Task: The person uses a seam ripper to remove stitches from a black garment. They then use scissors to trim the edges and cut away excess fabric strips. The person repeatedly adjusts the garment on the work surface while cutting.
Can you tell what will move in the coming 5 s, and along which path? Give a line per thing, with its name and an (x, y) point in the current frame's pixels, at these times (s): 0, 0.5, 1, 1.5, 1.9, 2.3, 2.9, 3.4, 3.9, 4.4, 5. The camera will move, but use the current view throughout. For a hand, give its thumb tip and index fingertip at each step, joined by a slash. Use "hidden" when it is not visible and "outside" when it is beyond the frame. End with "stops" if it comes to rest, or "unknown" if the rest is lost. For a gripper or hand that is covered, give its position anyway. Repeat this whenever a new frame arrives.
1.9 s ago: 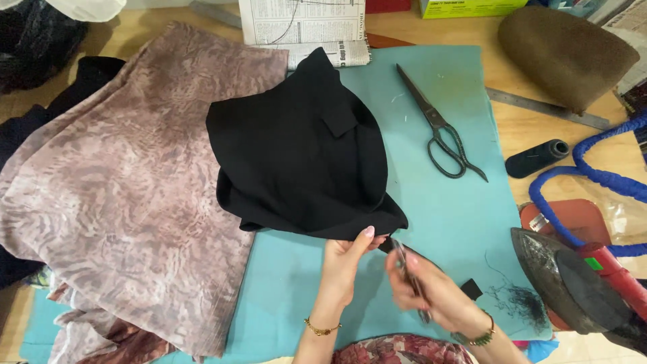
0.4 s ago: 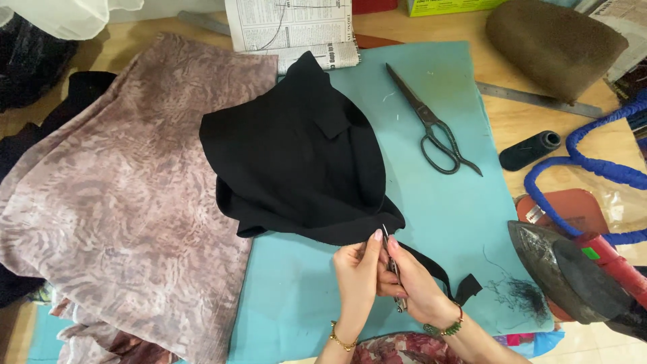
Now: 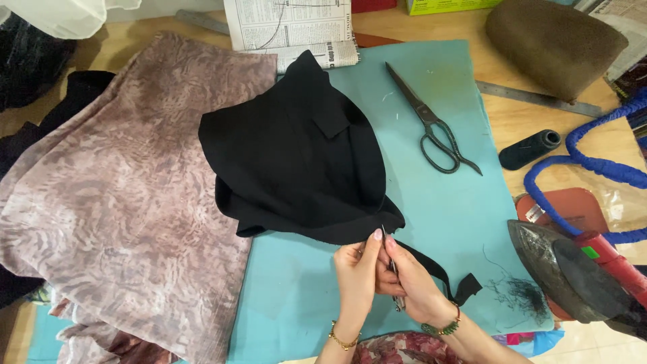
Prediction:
black garment: (298, 162) (299, 161) (299, 162) (296, 162) (297, 159) (298, 159) (296, 159) (297, 156) (306, 150) stops
small metal thread snips: (392, 267) (389, 270) (388, 260) (391, 266) (394, 268) (393, 272) (405, 202) (426, 196) (414, 241) (410, 237) (407, 237)
left hand: (377, 232)/(383, 257) (369, 235)/(371, 237) (367, 228)/(371, 228) (362, 231)/(360, 224) (372, 236)/(370, 231) (373, 230)/(373, 231) (372, 231)/(370, 222) (383, 206)/(383, 202) (390, 209)/(392, 208) (391, 210)/(394, 221) (390, 213)/(395, 226)
right hand: (392, 237)/(390, 265) (384, 242)/(382, 267) (383, 241)/(383, 263) (389, 249)/(371, 260) (391, 249)/(380, 265) (390, 253)/(380, 268) (399, 200)/(399, 186) (418, 205)/(425, 190) (411, 223)/(402, 243) (407, 219)/(399, 236) (403, 216)/(402, 239)

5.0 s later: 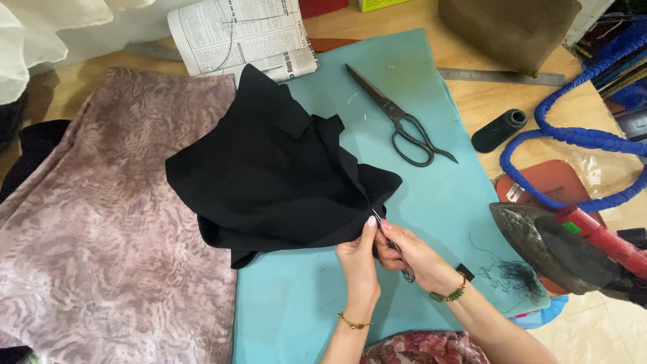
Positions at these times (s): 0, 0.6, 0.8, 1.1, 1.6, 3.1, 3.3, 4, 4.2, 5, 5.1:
small metal thread snips: (391, 243) (391, 246) (391, 246) (392, 243) (392, 243) (389, 265) (387, 259) (383, 255) stops
left hand: (371, 222)/(377, 233) (369, 226)/(372, 233) (370, 228)/(373, 231) (371, 228)/(374, 229) (370, 229)/(371, 228) (357, 229)/(349, 220) (356, 229)/(353, 225) (360, 230)/(355, 226) (359, 231)/(357, 228) stops
right hand: (384, 222)/(387, 245) (382, 226)/(387, 248) (382, 225)/(387, 248) (383, 225)/(387, 246) (382, 225)/(390, 247) (383, 243)/(380, 260) (378, 238)/(379, 257) (374, 233)/(381, 253) (374, 234)/(379, 251) (374, 231)/(373, 247) (374, 230)/(377, 246)

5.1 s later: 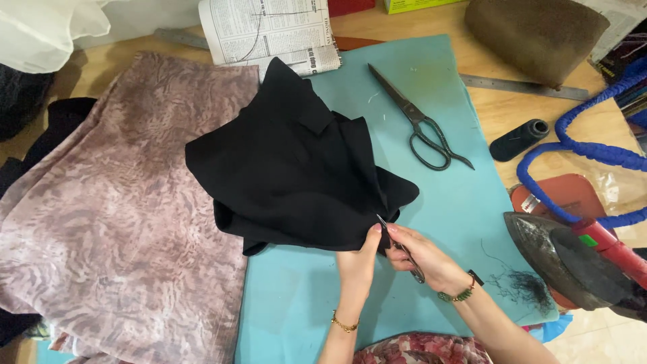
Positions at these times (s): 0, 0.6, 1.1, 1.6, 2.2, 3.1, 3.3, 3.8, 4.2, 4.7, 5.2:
black garment: (292, 168) (293, 169) (296, 172) (293, 189) (291, 189) (294, 208) (296, 205) (294, 206) (297, 212) (290, 207) (284, 201)
small metal thread snips: (399, 248) (399, 248) (437, 214) (465, 152) (492, 152) stops
long black fabric strip: hidden hidden (442, 278) (442, 278) (442, 278) (442, 278) (442, 278) (449, 265) (452, 293) (452, 293) (423, 326)
left hand: (376, 228)/(375, 226) (377, 230)/(374, 229) (351, 225)/(356, 218) (342, 222)/(350, 227) (335, 221)/(347, 224) (312, 278)/(299, 281) (314, 277)/(308, 284) (296, 293)/(294, 296) (304, 290)/(287, 304) (264, 266)/(274, 268) (255, 270)/(266, 269)
right hand: (390, 226)/(391, 242) (389, 227)/(392, 243) (432, 214)/(432, 214) (452, 168)/(463, 145) (386, 236)/(370, 230) (401, 262)/(391, 238) (412, 255)/(416, 245) (442, 256)/(455, 252) (390, 254)/(373, 252) (378, 272)/(349, 251) (367, 227)/(360, 222)

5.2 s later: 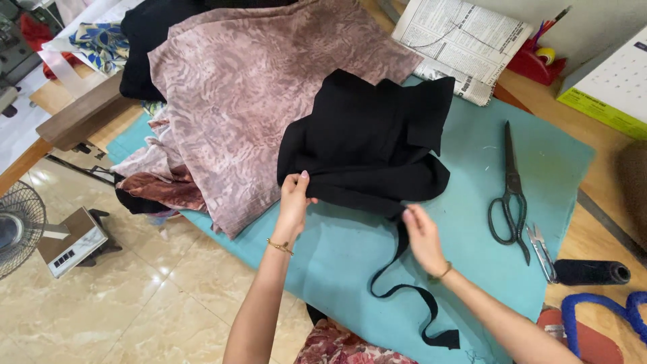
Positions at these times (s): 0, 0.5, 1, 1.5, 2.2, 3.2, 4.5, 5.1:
black garment: (366, 144) (368, 150) (369, 167) (374, 171) (390, 172) stops
large black tailor scissors: (514, 188) (514, 188) (514, 188) (514, 188) (529, 186) (517, 304) (467, 299) (453, 295)
long black fabric strip: (394, 289) (470, 302) stops
left hand: (305, 171)/(310, 180) (308, 183)/(301, 187) (305, 209)/(298, 206) (355, 250)/(314, 222) (395, 272)/(345, 245) (388, 274)/(370, 252) (392, 272)/(362, 251) (394, 272)/(356, 253)
right hand: (403, 212)/(400, 206) (428, 221)/(413, 211) (375, 298)/(377, 272) (421, 284)/(405, 247) (523, 225)/(546, 195) (521, 305)/(488, 286) (465, 299)/(457, 304) (449, 294)/(447, 307)

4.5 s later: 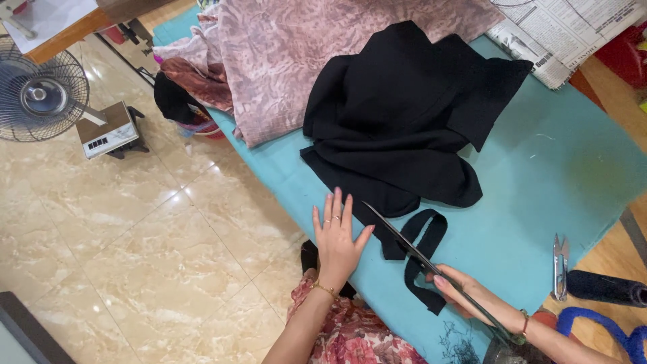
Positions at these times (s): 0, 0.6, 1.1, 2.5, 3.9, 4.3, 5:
black garment: (404, 116) (404, 116) (404, 116) (404, 116) (397, 123) (400, 127) (403, 130)
large black tailor scissors: (433, 268) (419, 258) (408, 249) (419, 248) (409, 234) (429, 265) (402, 256)
left hand: (372, 225)/(349, 195) (374, 226)/(343, 195) (374, 227)/(342, 194) (299, 166)/(287, 150) (318, 190)/(315, 181) (348, 227)/(335, 202) (336, 225)/(339, 220)
right hand: (435, 276)/(426, 281) (420, 265)/(414, 278) (409, 253)/(405, 269) (409, 265)/(417, 251) (402, 255)/(411, 227) (429, 278)/(425, 270) (408, 262)/(400, 270)

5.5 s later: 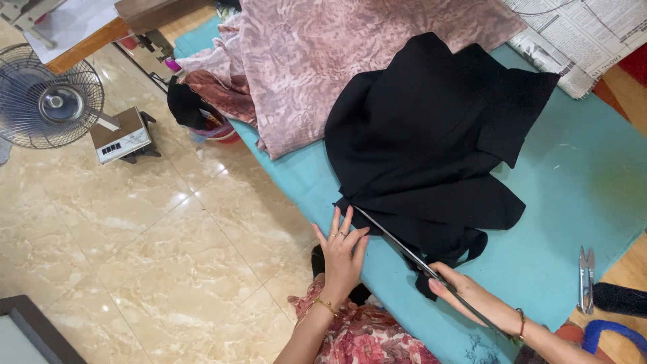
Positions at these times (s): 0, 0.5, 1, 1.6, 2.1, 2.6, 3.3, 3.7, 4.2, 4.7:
black garment: (432, 142) (432, 142) (432, 142) (432, 142) (432, 142) (421, 130) (418, 112) (457, 107) (438, 117) (449, 150)
large black tailor scissors: (433, 273) (436, 273) (416, 259) (418, 261) (510, 269) (564, 222) (576, 160) stops
long black fabric strip: (448, 257) (448, 257) (448, 257) (448, 257) (449, 274) (458, 276) (451, 263) (519, 182) stops
left hand: (366, 236)/(368, 233) (366, 237)/(369, 232) (368, 237)/(369, 231) (367, 240)/(369, 235) (441, 318)/(440, 320) (383, 203)/(390, 193) (359, 140)/(371, 129) (444, 184)/(466, 162) (405, 129)/(418, 108) (398, 73)/(405, 67)
right hand: (428, 283)/(427, 287) (437, 283)/(429, 286) (413, 271)/(410, 275) (418, 270)/(412, 279) (489, 301)/(467, 286) (520, 236)/(557, 232) (436, 294)/(446, 280) (450, 256)/(499, 241) (450, 199)/(460, 191) (502, 243)/(513, 223)

